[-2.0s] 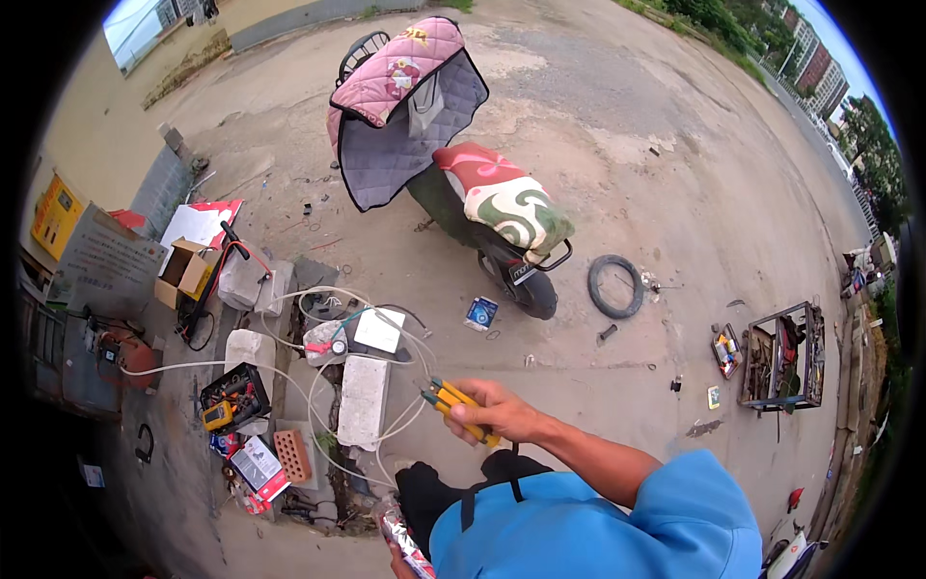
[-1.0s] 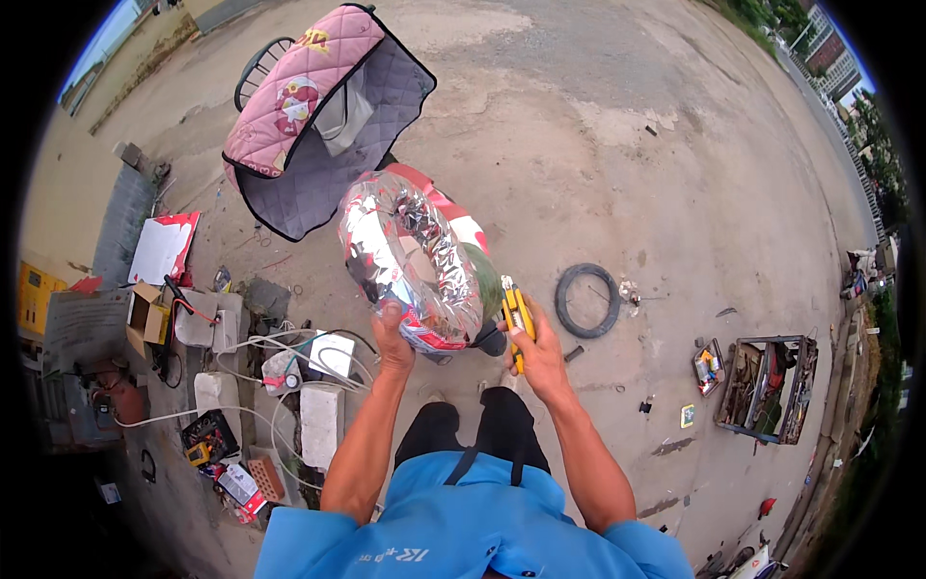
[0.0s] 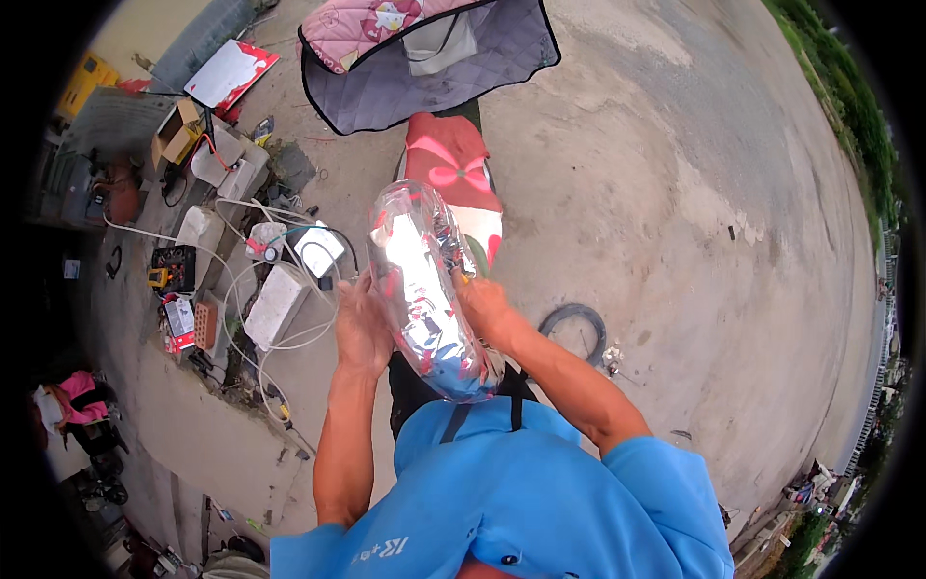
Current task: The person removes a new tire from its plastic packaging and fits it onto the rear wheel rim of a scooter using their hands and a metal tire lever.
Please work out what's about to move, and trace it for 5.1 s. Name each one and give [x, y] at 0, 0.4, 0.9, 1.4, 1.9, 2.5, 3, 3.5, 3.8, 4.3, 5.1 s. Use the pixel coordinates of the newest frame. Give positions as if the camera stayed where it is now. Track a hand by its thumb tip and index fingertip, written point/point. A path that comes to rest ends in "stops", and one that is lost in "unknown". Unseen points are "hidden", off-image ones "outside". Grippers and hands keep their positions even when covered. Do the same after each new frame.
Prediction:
new black scooter tire: [431, 292] [434, 285] [443, 294] [443, 304] [442, 286] [454, 293] [428, 261] [424, 272] [430, 279] [428, 294] [421, 262]
yellow utility knife: [463, 278] [453, 253] [465, 280] [471, 300] [462, 268] [484, 282] [456, 268] [444, 260] [453, 281] [456, 290] [437, 244]
silver foil tire wrapping: [428, 292] [429, 285] [437, 294] [437, 304] [436, 286] [442, 293] [423, 261] [419, 272] [426, 278] [423, 294] [417, 261]
left hand: [356, 282]/[386, 258] [407, 292]/[404, 260] [426, 340]/[404, 295] [433, 360]/[405, 312] [396, 281]/[409, 255] [403, 314]/[417, 296] [406, 296]/[397, 268] [403, 320]/[390, 288] [407, 339]/[405, 296] [380, 314]/[391, 289] [413, 326]/[400, 281]
right hand: [463, 293]/[459, 273] [457, 272]/[446, 239] [468, 302]/[461, 262] [474, 315]/[466, 283] [469, 291]/[459, 256] [489, 300]/[479, 262] [463, 290]/[452, 257] [456, 284]/[446, 253] [459, 303]/[451, 273] [465, 316]/[452, 284] [444, 264]/[433, 227]

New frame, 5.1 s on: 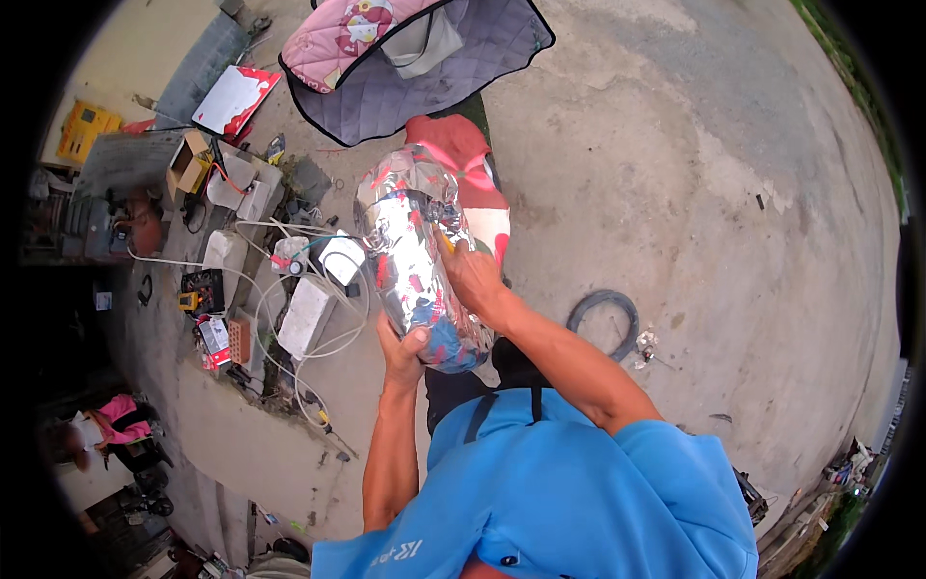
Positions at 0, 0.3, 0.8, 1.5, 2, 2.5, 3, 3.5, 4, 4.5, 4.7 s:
new black scooter tire: [422, 268] [410, 257] [420, 271] [445, 282] [423, 292] [416, 271] [423, 281] [417, 291] [428, 292] [438, 293] [436, 294]
yellow utility knife: [447, 245] [448, 243] [462, 269] [455, 270] [450, 271] [469, 278] [472, 283] [472, 290] [473, 286] [473, 277] [465, 267]
silver foil tire wrapping: [418, 268] [404, 256] [414, 271] [440, 282] [417, 292] [410, 271] [418, 281] [411, 290] [421, 291] [431, 292] [431, 293]
left hand: [414, 333]/[407, 287] [390, 313]/[391, 280] [429, 347]/[410, 307] [398, 266]/[416, 257] [363, 310]/[377, 326] [349, 313]/[378, 278] [368, 334]/[390, 295] [355, 351]/[377, 313] [361, 286]/[386, 275] [400, 342]/[397, 305] [417, 358]/[405, 304]
right hand: [456, 264]/[441, 228] [452, 261]/[440, 227] [468, 283]/[463, 269] [469, 283]/[462, 261] [455, 302]/[448, 261] [478, 306]/[466, 270] [480, 306]/[469, 266] [482, 312]/[469, 278] [488, 314]/[469, 273] [475, 300]/[469, 270] [470, 286]/[465, 255]

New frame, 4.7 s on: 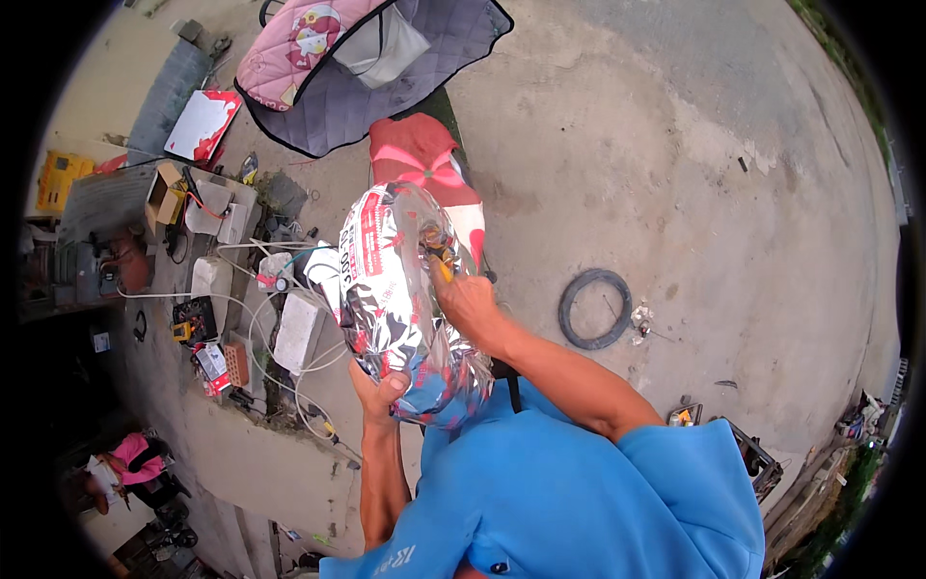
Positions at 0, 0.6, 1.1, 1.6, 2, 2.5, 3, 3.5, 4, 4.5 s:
new black scooter tire: [411, 304] [413, 296] [411, 313] [409, 306] [402, 284] [391, 299] [391, 308] [399, 322] [401, 319] [342, 379]
yellow utility knife: [443, 269] [431, 255] [462, 306] [461, 302] [438, 247] [450, 310] [450, 314] [449, 340] [500, 308] [369, 310]
silver foil tire wrapping: [405, 304] [405, 296] [402, 313] [401, 306] [393, 287] [383, 304] [381, 314] [386, 334] [387, 333] [337, 389]
left hand: [397, 373]/[383, 316] [403, 368]/[385, 329] [341, 327]/[362, 308] [374, 362]/[371, 316] [396, 368]/[376, 316] [374, 349]/[368, 327] [389, 376]/[371, 345] [411, 412]/[386, 378] [400, 407]/[381, 376] [340, 405]/[337, 387]
right hand: [450, 287]/[441, 257] [442, 281]/[435, 251] [468, 322]/[458, 295] [463, 324]/[461, 301] [445, 281]/[432, 246] [459, 331]/[453, 305] [459, 335]/[450, 308] [458, 350]/[461, 341] [496, 320]/[487, 302] [362, 311]/[374, 320]

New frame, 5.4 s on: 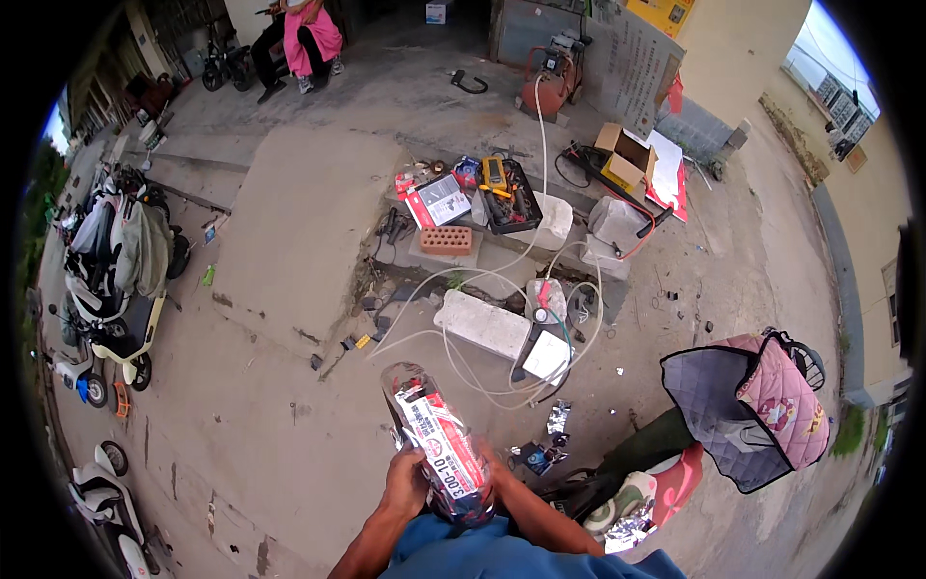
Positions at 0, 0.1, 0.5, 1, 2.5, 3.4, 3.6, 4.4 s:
new black scooter tire: [441, 443] [438, 444] [429, 445] [419, 481] [237, 543] [165, 475] [160, 463] [131, 480]
silver foil tire wrapping: [441, 443] [438, 444] [429, 445] [409, 487] [251, 539] [186, 505] [181, 484] [146, 373]
left hand: [419, 450]/[430, 434] [413, 457]/[426, 437] [413, 469]/[410, 452] [365, 500]/[369, 499] [254, 545]/[231, 539] [171, 500]/[182, 496] [158, 482]/[170, 478] [124, 489]/[139, 497]
right hand: [462, 435]/[446, 436] [454, 433]/[431, 439] [452, 428]/[429, 430] [427, 450]/[404, 448] [220, 483]/[227, 514] [166, 489]/[171, 490] [160, 457]/[165, 461] [132, 357]/[140, 347]

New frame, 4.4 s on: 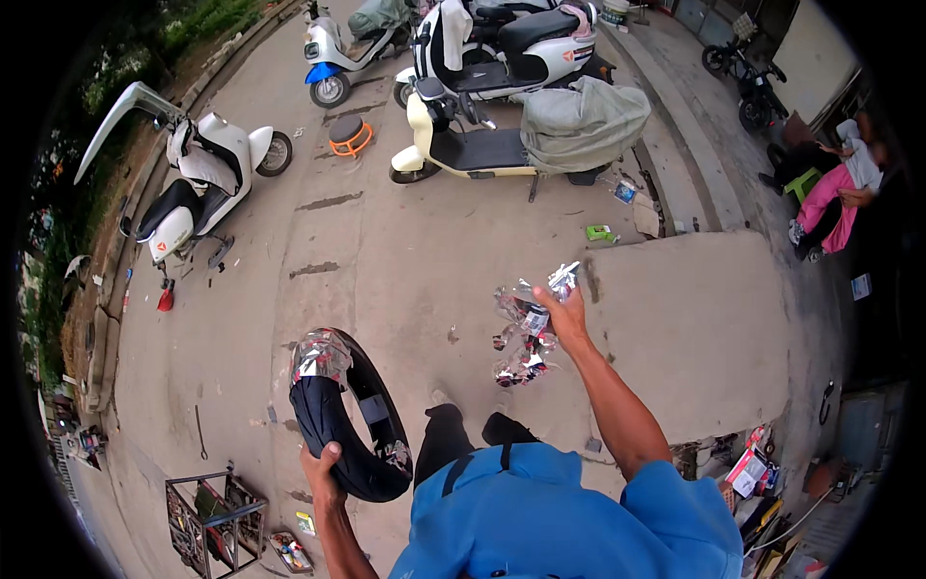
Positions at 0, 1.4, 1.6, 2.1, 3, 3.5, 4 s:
new black scooter tire: [350, 415] [301, 246] [296, 214] [312, 138] [342, 143] [352, 94] [338, 91]
silver foil tire wrapping: [531, 323] [453, 81] [453, 94] [392, 80] stops
torn silver foil piece: [321, 356] [295, 209] [282, 188] [302, 112] [302, 81] [326, 121] hidden
crumpled foil strip with black scrap: hidden hidden hidden hidden hidden [339, 141] [369, 145]
left hand: [335, 445]/[330, 426] [301, 248]/[300, 258] [292, 218]/[292, 234] [314, 144]/[310, 145] [287, 92]/[294, 93] [328, 143]/[327, 132] [373, 165]/[382, 154]
right hand: [542, 285]/[555, 281] outside/[479, 8] [452, 23]/[483, 26] [316, 119]/[322, 134] [334, 148]/[354, 146] [362, 81]/[378, 86] [336, 92]/[362, 93]

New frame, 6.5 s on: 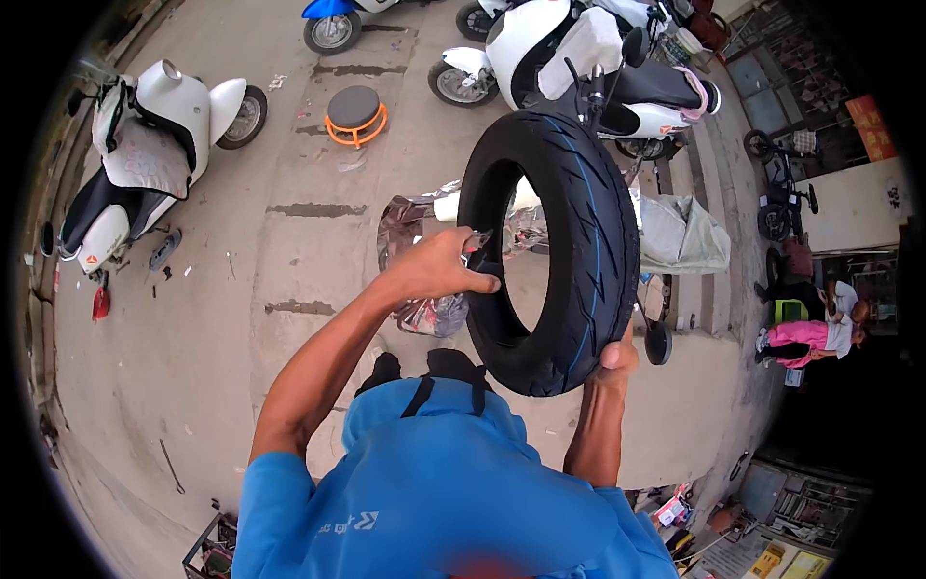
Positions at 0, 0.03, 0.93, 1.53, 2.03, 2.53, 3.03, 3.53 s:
new black scooter tire: [550, 252] [544, 252] [420, 302] [503, 297] [570, 295] [532, 298] [537, 262] [472, 213]
crumpled foil strip with black scrap: [422, 263] [416, 269] [415, 386] [388, 325] [336, 261] stops
left hand: [492, 289]/[468, 259] [494, 301]/[470, 270] [474, 348]/[486, 330] [380, 271]/[389, 276] [492, 253]/[471, 208] [576, 233]/[549, 208] [456, 279]/[406, 225] [313, 260]/[377, 234]
right hand: [602, 349]/[580, 272] [603, 347]/[579, 270] [469, 404]/[447, 322] [527, 375]/[517, 313] [638, 356]/[616, 310] [626, 360]/[591, 311] [612, 320]/[584, 261] [677, 336]/[585, 231]

